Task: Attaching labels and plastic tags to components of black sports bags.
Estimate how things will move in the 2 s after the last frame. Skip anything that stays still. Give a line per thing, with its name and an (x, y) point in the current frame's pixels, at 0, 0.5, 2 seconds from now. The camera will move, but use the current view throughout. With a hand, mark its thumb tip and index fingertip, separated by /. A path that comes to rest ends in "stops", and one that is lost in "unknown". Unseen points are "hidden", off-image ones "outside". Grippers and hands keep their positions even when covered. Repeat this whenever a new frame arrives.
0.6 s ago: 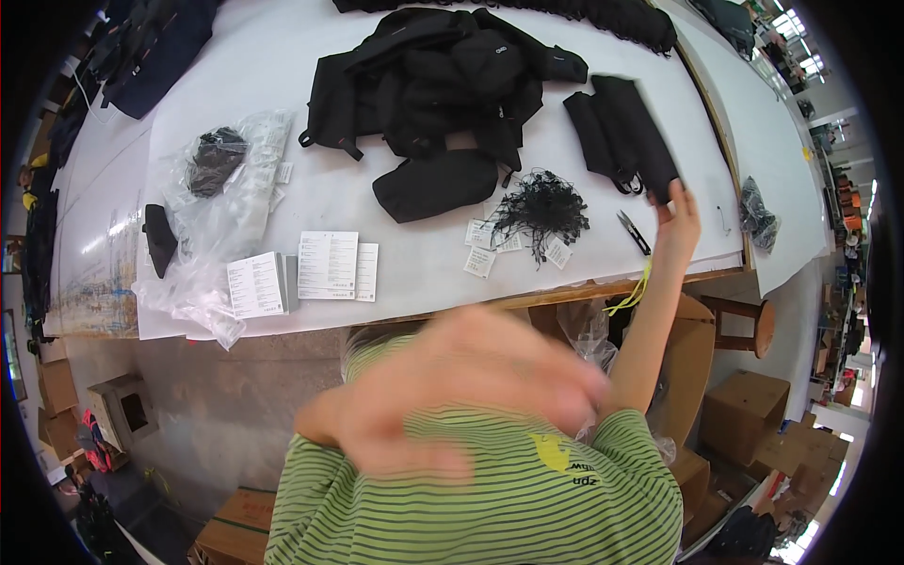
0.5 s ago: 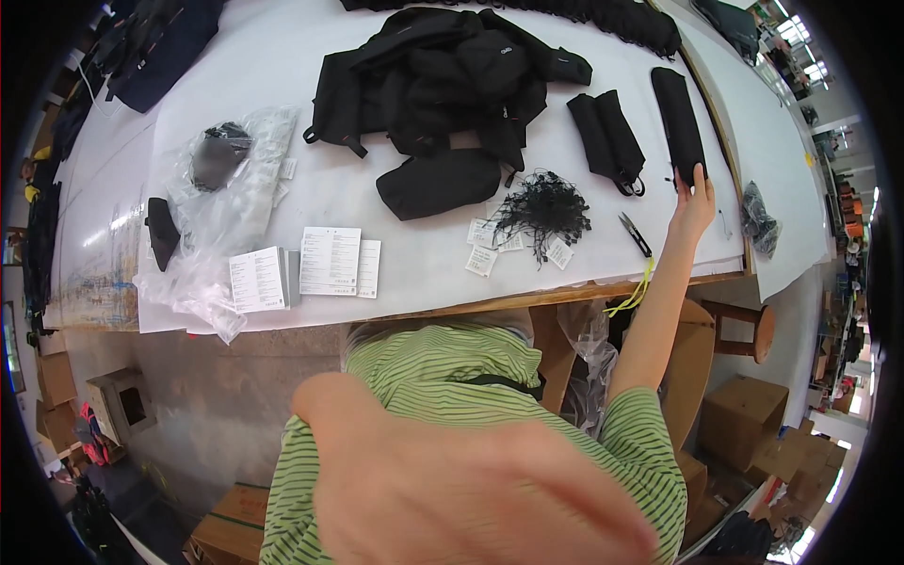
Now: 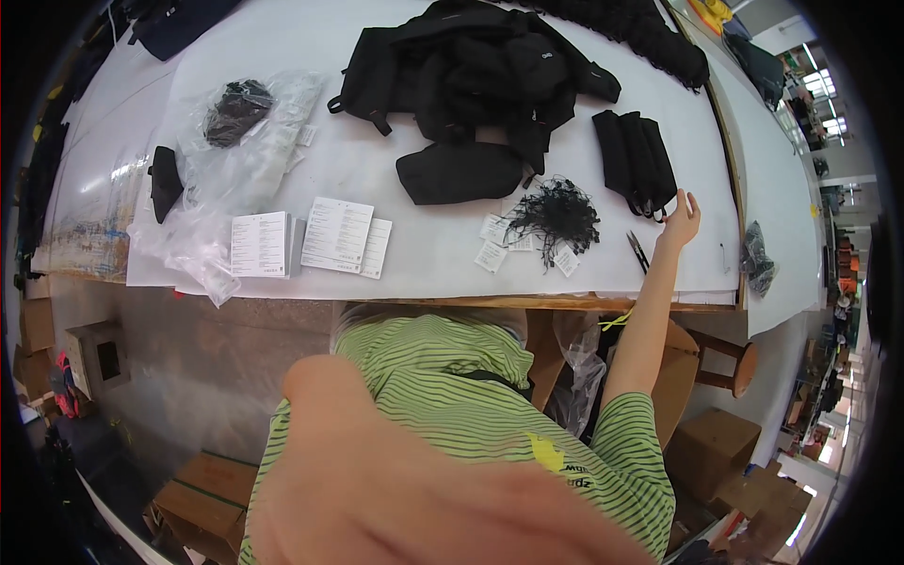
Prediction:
printed label card: (336, 233) (344, 233) (440, 267)
small plastic string tag: hidden (512, 213) (516, 268)
right hand: (675, 186)/(682, 191) (511, 217)/(512, 210) (506, 270)/(508, 269)

